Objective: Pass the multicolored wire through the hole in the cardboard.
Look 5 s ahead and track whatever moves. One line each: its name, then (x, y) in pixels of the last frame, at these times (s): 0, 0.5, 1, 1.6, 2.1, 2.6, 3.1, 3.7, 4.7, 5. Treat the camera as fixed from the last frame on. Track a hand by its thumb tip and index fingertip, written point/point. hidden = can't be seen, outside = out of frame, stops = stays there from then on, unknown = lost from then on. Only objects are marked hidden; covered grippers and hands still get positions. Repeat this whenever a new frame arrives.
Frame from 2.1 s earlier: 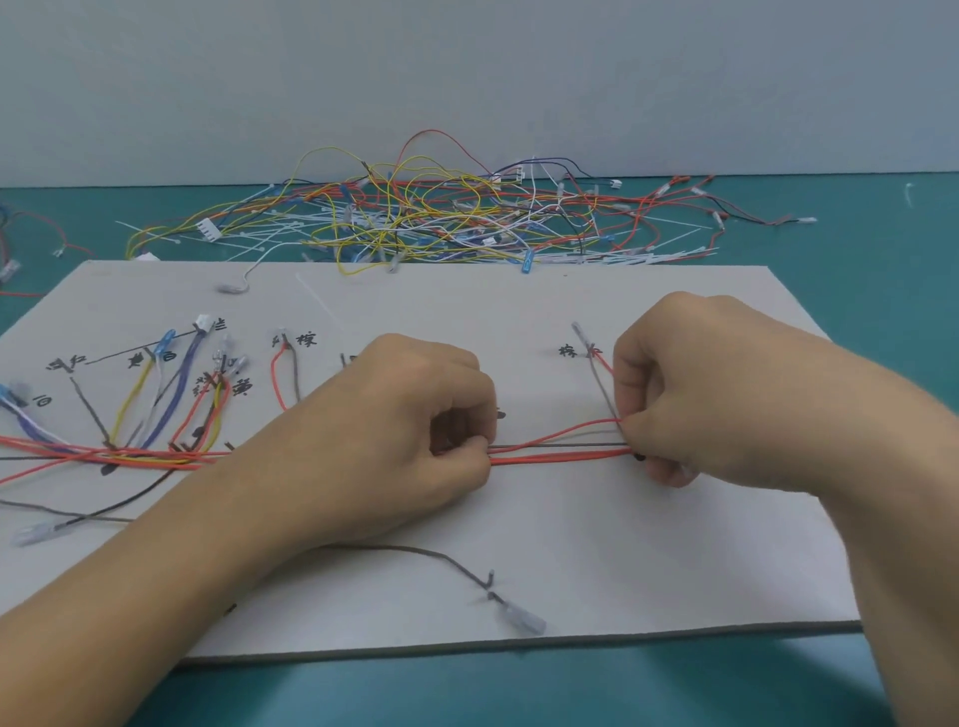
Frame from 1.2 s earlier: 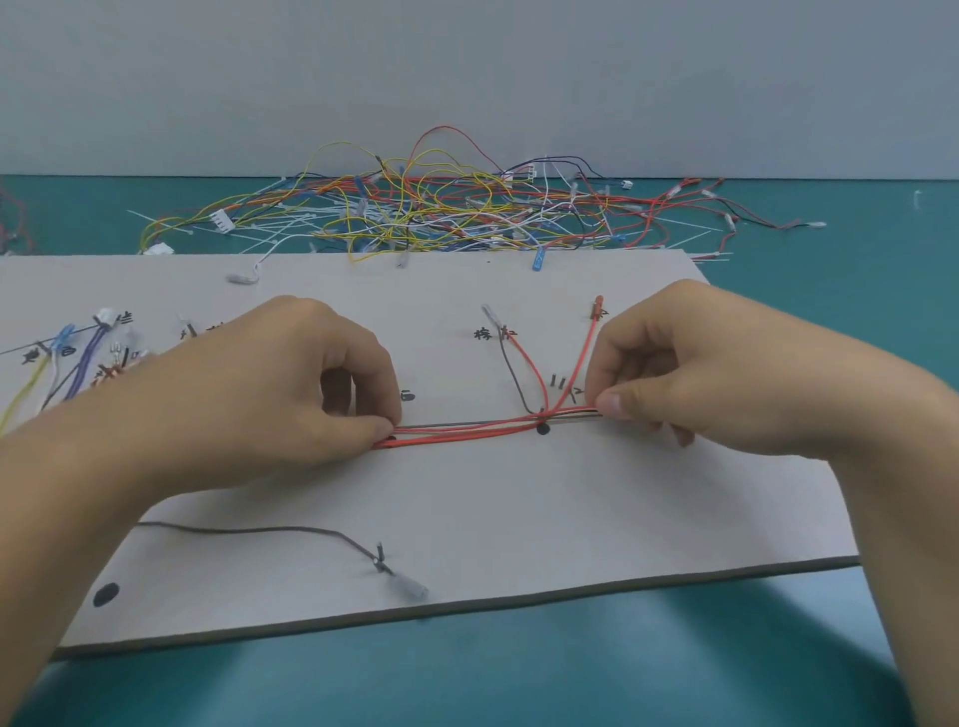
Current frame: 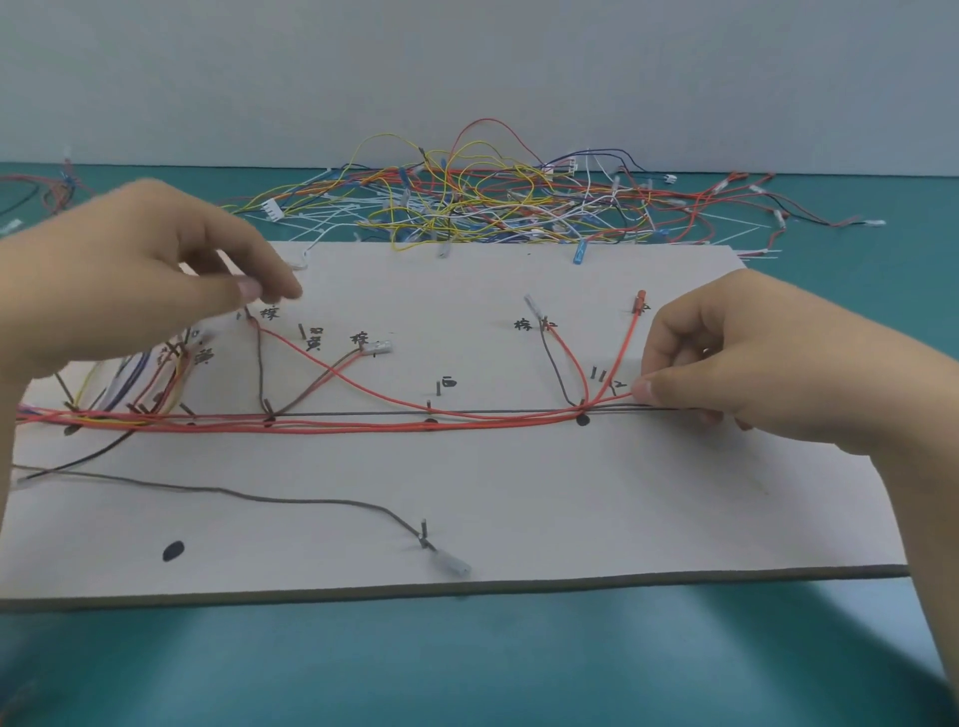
multicolored wire harness: (285, 423) (271, 425) (264, 428) (269, 424) (336, 425) (275, 422) (274, 422) (274, 420) (286, 419) (351, 421)
left hand: (246, 288)/(291, 274) (200, 272)/(243, 265) (280, 378)/(291, 368) (251, 407)/(302, 397) (396, 388)/(418, 368) (577, 398)/(576, 407) (587, 404)/(584, 378) (587, 396)/(577, 386) (484, 318)/(478, 298) (345, 421)/(342, 397)
right hand: (631, 386)/(651, 389) (639, 375)/(613, 377) (582, 442)/(548, 437) (603, 401)/(638, 409) (597, 409)/(645, 415) (628, 372)/(626, 385) (605, 354)/(604, 357) (612, 369)/(613, 378) (593, 370)/(594, 382) (597, 361)/(598, 380)

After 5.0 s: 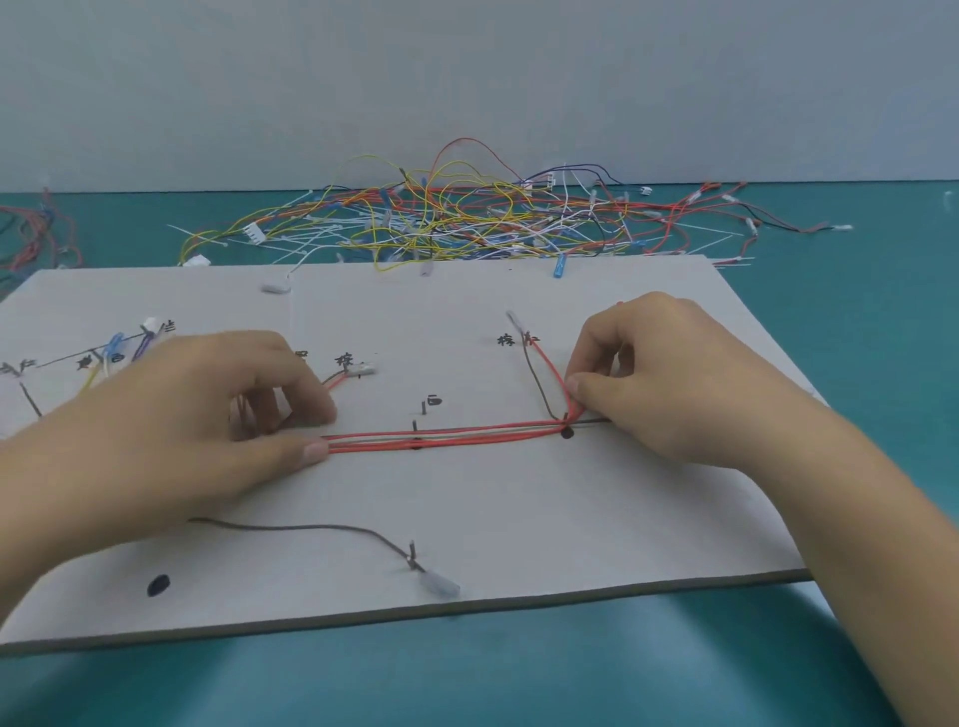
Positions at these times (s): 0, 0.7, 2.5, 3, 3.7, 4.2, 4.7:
multicolored wire harness: (337, 444) (430, 434) (492, 436) (508, 438) (487, 440) (437, 437) (478, 438)
left hand: (330, 445)/(327, 420) (412, 430)/(405, 430) (144, 407)/(142, 383) (143, 428)/(177, 371) (280, 453)/(276, 438) (286, 437)/(301, 425) (338, 459)/(339, 455)
right hand: (579, 374)/(580, 393) (678, 402)/(660, 406) (513, 401)/(535, 418) (549, 403)/(565, 421) (510, 397)/(524, 416) (462, 435)/(473, 453) (299, 632)/(362, 554)

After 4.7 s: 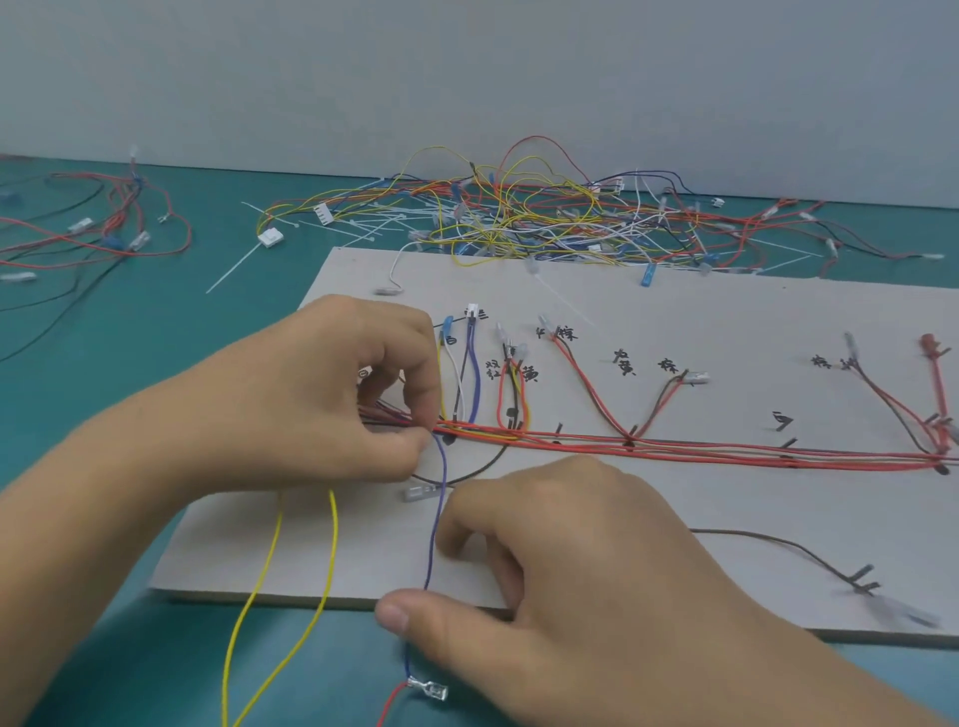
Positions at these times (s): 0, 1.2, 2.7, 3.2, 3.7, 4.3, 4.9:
multicolored wire harness: (562, 442) (526, 437) (540, 440) (557, 443) (551, 441) stops
left hand: (419, 448)/(423, 444) (442, 430)/(445, 421) (702, 618)/(656, 567) unknown
right hand: (389, 618)/(439, 546) (548, 479)/(560, 497) (605, 426)/(595, 425) (616, 399)/(603, 402) (625, 395)/(608, 405) (625, 396)/(609, 398) (583, 302)/(574, 308)

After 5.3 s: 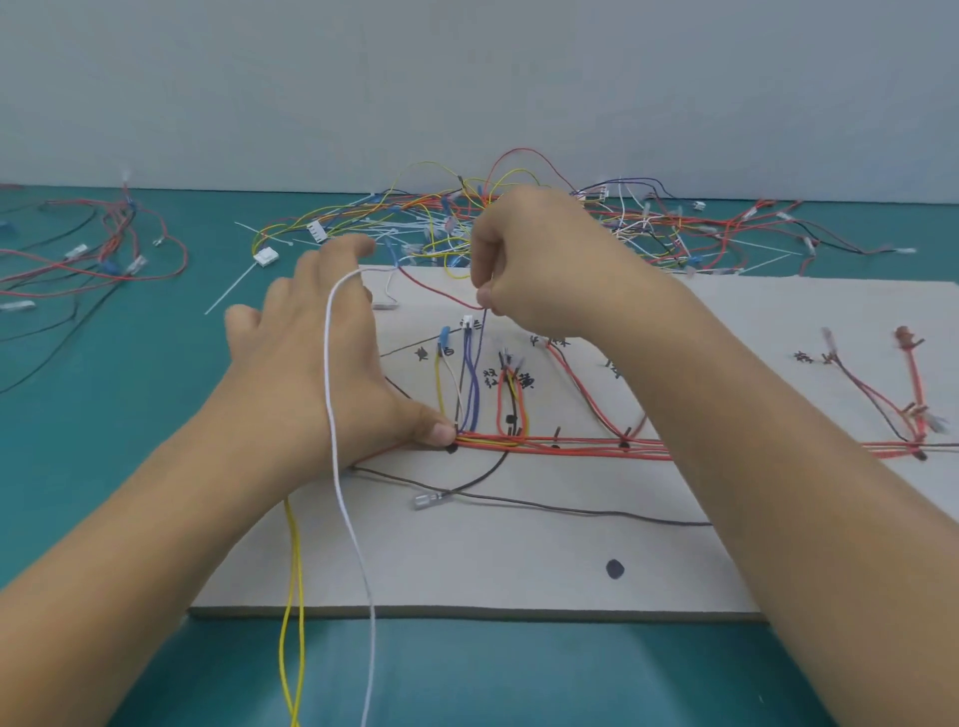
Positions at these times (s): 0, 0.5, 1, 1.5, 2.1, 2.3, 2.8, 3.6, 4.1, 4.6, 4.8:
multicolored wire harness: (547, 444) (547, 444) (543, 443) (543, 446) (543, 444) (542, 444) (541, 444) (538, 446) (630, 447) (443, 440) (473, 439)
left hand: (476, 445)/(380, 242) (462, 447)/(447, 317) (279, 369)/(402, 310) (349, 383)/(370, 388) (348, 338)/(352, 347) (351, 349)/(358, 357) (346, 357)/(370, 377) (388, 389)/(412, 394) (394, 413)/(397, 430) (432, 400)/(398, 399) (434, 399)/(409, 393)
right hand: (504, 282)/(484, 288) (485, 294)/(469, 297) (484, 305)/(470, 305) (482, 305)/(468, 306) (470, 312)/(472, 315) (487, 307)/(467, 311) (481, 299)/(455, 299) (444, 285)/(416, 295) (440, 474)/(378, 460) (447, 462)/(464, 452) (498, 428)/(499, 438)

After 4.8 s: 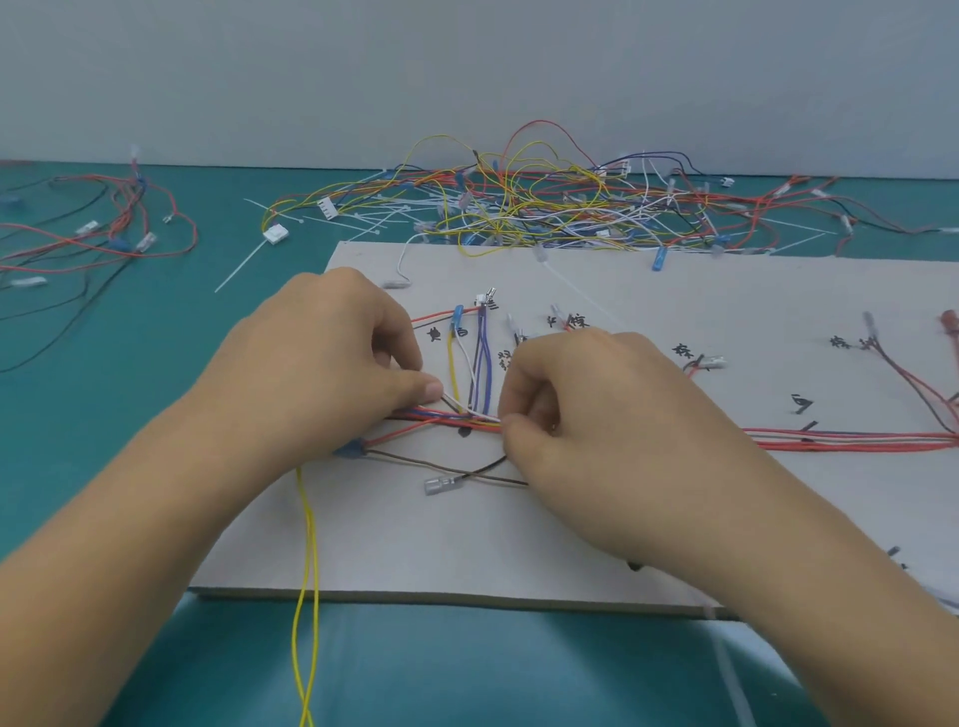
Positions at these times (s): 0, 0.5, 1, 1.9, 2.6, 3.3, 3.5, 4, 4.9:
multicolored wire harness: (487, 423) (537, 429) (569, 430) (642, 434) (661, 431) (661, 431) (659, 431) (651, 428) (424, 414)
left hand: (446, 380)/(420, 374) (468, 410)/(470, 419) (467, 418)/(501, 428) (646, 407)/(645, 395) (648, 415)/(653, 420) (645, 411)/(650, 418) (644, 413)/(650, 420) (634, 409)/(640, 420) (393, 401)/(399, 399)
right hand: (514, 411)/(514, 422) (585, 405)/(575, 423) (648, 414)/(649, 412) (651, 404)/(654, 412) (726, 412)/(744, 397) (773, 432)/(807, 408) (779, 429)/(799, 394) (781, 426)/(794, 438) (565, 393)/(555, 410)

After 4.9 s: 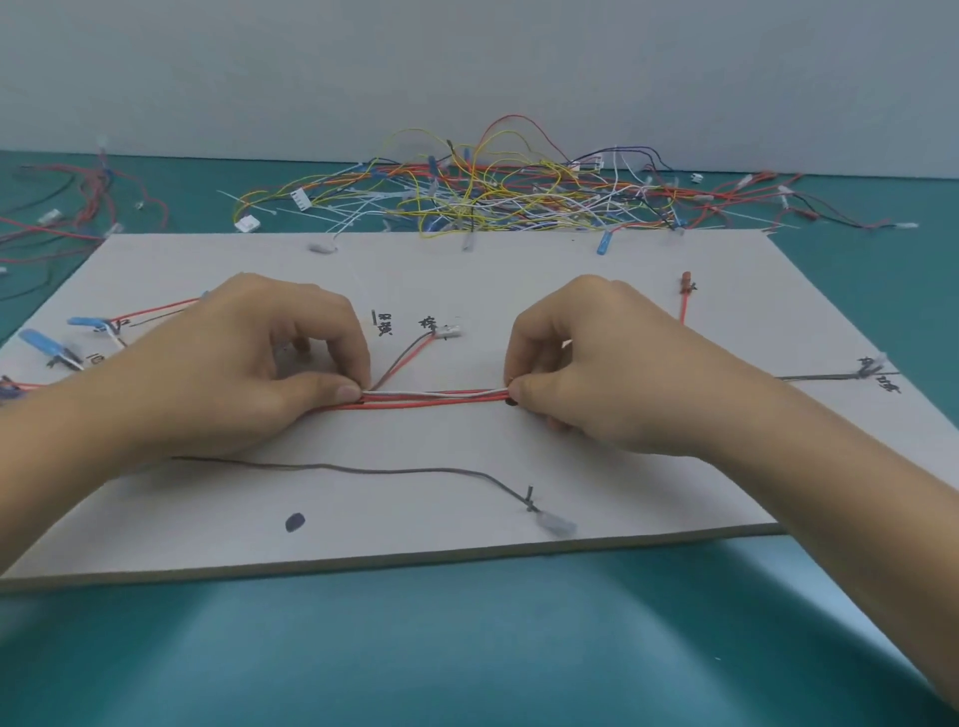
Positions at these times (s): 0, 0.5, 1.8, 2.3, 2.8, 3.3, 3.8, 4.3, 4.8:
multicolored wire harness: (390, 399) (381, 409) (279, 407) (284, 409) (289, 410) (488, 417) (353, 412) (362, 415) (452, 420)
left hand: (359, 387)/(364, 385) (350, 397)/(353, 402) (497, 407)/(498, 416) (501, 406)/(496, 415) (501, 403)/(492, 414) (488, 396)/(488, 397) (285, 391)/(295, 359) (333, 399)/(336, 392) (429, 405)/(425, 416)
right hand: (529, 378)/(518, 395) (526, 392)/(515, 410) (515, 360)/(509, 357) (498, 354)/(501, 362) (527, 384)/(495, 369) (535, 377)/(502, 387) (496, 404)/(475, 377) (487, 391)/(496, 403) (580, 406)/(601, 411)

